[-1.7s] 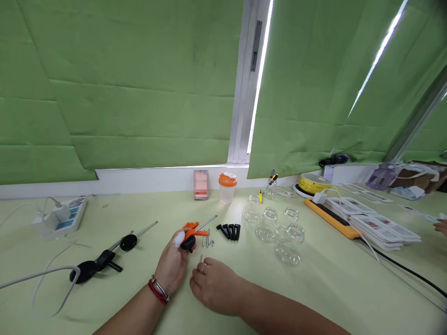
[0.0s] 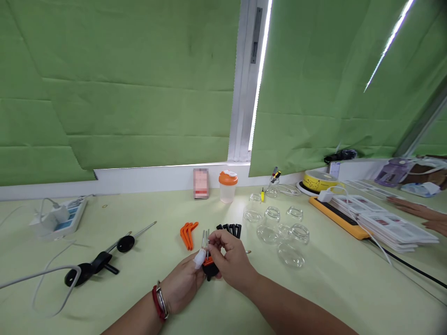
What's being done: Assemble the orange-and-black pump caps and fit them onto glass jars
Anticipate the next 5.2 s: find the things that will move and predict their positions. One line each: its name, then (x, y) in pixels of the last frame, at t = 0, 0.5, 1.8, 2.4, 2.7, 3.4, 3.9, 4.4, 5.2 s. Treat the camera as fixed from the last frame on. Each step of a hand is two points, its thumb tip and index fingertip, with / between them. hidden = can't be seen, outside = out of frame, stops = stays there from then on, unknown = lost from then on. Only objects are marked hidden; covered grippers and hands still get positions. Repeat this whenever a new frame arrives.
black pump cap with orange lever and metal tube: (211, 267) (207, 267) (205, 268) (208, 266) (206, 263) (203, 265) (203, 267) (204, 268) (203, 254)
left hand: (205, 246)/(220, 256) (205, 248)/(215, 252) (205, 246)/(213, 249) (203, 245)/(214, 246) (202, 247)/(214, 248) (220, 271)/(225, 252) (224, 272)/(228, 263) (224, 275)/(228, 268) (211, 259)/(212, 256)
right hand: (212, 246)/(208, 242) (210, 254)/(206, 255) (209, 256)/(203, 258) (205, 265)/(202, 264) (207, 275)/(200, 263) (211, 278)/(198, 269) (215, 282)/(203, 274) (214, 283)/(199, 275) (241, 229)/(240, 226)

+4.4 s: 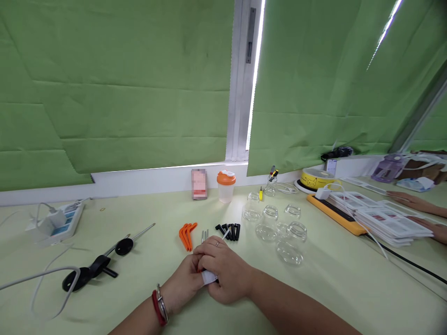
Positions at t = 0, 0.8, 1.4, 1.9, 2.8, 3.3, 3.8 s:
black pump cap with orange lever and metal tube: (203, 269) (202, 254) (199, 252) (189, 246) stops
black plastic nozzle: (237, 233) (239, 226) (239, 222) (217, 245) (211, 251) stops
left hand: (222, 275)/(226, 268) (210, 260)/(211, 256) (207, 254)/(208, 250) (196, 242)/(195, 238) (201, 253)/(197, 239) stops
right hand: (213, 283)/(199, 276) (240, 228)/(239, 226) (243, 228)/(240, 223) (223, 247)/(212, 247) (216, 254)/(207, 252) stops

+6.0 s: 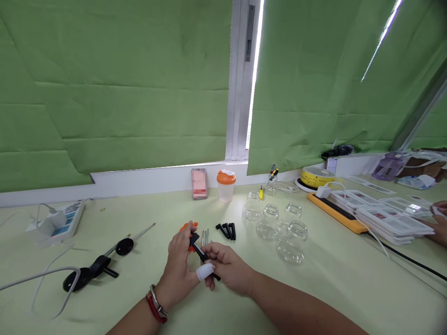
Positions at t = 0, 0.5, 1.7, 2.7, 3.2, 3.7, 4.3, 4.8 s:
black pump cap with orange lever and metal tube: (193, 239) (198, 240) (198, 242) (198, 243) (195, 246) (187, 245) (200, 278) (200, 279)
black plastic nozzle: (210, 268) (212, 275) (211, 278) (211, 279) (205, 269) (197, 260) (194, 263) (194, 265)
left hand: (207, 261)/(193, 223) (209, 277)/(197, 226) (213, 283)/(209, 235) (218, 283)/(209, 234) (210, 273)/(201, 229) (206, 261)/(189, 225) (197, 250)/(209, 249) (196, 251)/(211, 258)
right hand: (204, 262)/(198, 255) (203, 267)/(200, 261) (199, 260)/(200, 264) (198, 263)/(195, 262) (211, 238)/(207, 243) (218, 244)/(212, 245) (217, 251)/(214, 252) (217, 253)/(218, 256)

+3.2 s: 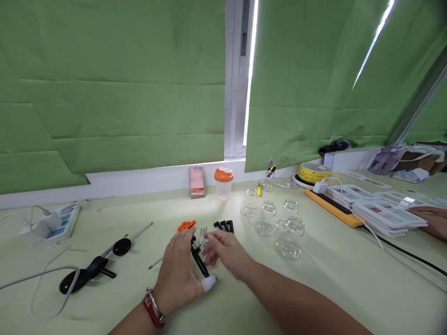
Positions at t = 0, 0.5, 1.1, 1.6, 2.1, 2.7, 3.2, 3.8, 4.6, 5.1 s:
black pump cap with orange lever and metal tube: (192, 245) (184, 244) (197, 276) (198, 278) (198, 279) stops
black plastic nozzle: (203, 267) (194, 259) (191, 262) (191, 264) (193, 264) (194, 268) hidden hidden hidden hidden
small metal screw: hidden (212, 243) hidden hidden (207, 246) (198, 263) (198, 266) (199, 267) hidden hidden
left hand: (208, 271)/(198, 228) (203, 260)/(186, 224) (194, 249)/(206, 248) (193, 250)/(209, 256) (195, 251)/(209, 253) (197, 255)/(208, 255) (198, 255)/(209, 255) (197, 256)/(209, 257) (198, 257)/(209, 254) (199, 259)/(209, 258)
right hand: (208, 236)/(205, 241) (216, 242)/(210, 243) (215, 249)/(212, 250) (216, 251)/(216, 254) (211, 250)/(208, 251) (203, 265)/(202, 263) (204, 267)/(199, 272) (200, 274)/(199, 267) stops

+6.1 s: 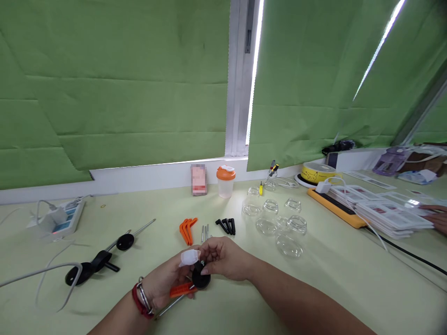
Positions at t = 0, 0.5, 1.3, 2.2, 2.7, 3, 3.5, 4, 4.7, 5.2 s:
black pump cap with orange lever and metal tube: (200, 276) (200, 276) (201, 275) (200, 276) (201, 276) (201, 277) (200, 277) (200, 277) (199, 242) (198, 235)
black plastic nozzle: hidden hidden (197, 263) (196, 263) (195, 263) (196, 262) (195, 261) (193, 259) (176, 236) (177, 244)
left hand: (200, 252)/(211, 254) (200, 251)/(210, 253) (200, 250)/(209, 256) (199, 251)/(209, 255) (198, 250)/(209, 254) (197, 249)/(207, 259) (196, 245)/(209, 264) (193, 240)/(207, 268) (168, 226)/(198, 231) (167, 241)/(190, 227)
right hand: (202, 279)/(204, 261) (201, 276)/(206, 261) (200, 276)/(206, 261) (199, 276)/(204, 261) (199, 275)/(203, 260) (199, 275)/(202, 261) (198, 274)/(201, 261) (196, 272)/(198, 262) (206, 257)/(202, 231) (201, 254)/(203, 233)

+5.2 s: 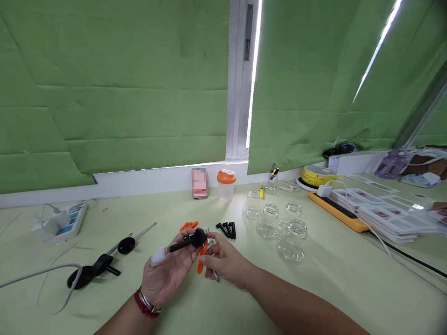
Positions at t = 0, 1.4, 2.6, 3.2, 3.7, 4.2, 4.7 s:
black pump cap with orange lever and metal tube: (198, 238) (159, 234) stops
black plastic nozzle: (177, 247) (166, 257) (163, 259) stops
round black cap with metal tube: (126, 246) (126, 246) hidden hidden (134, 239) (136, 239) (137, 238)
left hand: (167, 244)/(190, 230) (163, 230)/(158, 227) (145, 240)/(142, 236) (148, 238)/(138, 231) (146, 232)/(129, 229) (146, 232)/(135, 228) (147, 232)/(142, 230)
right hand: (201, 257)/(204, 237) (224, 223)/(222, 227) (192, 261)/(188, 243) (194, 261)/(190, 247) stops

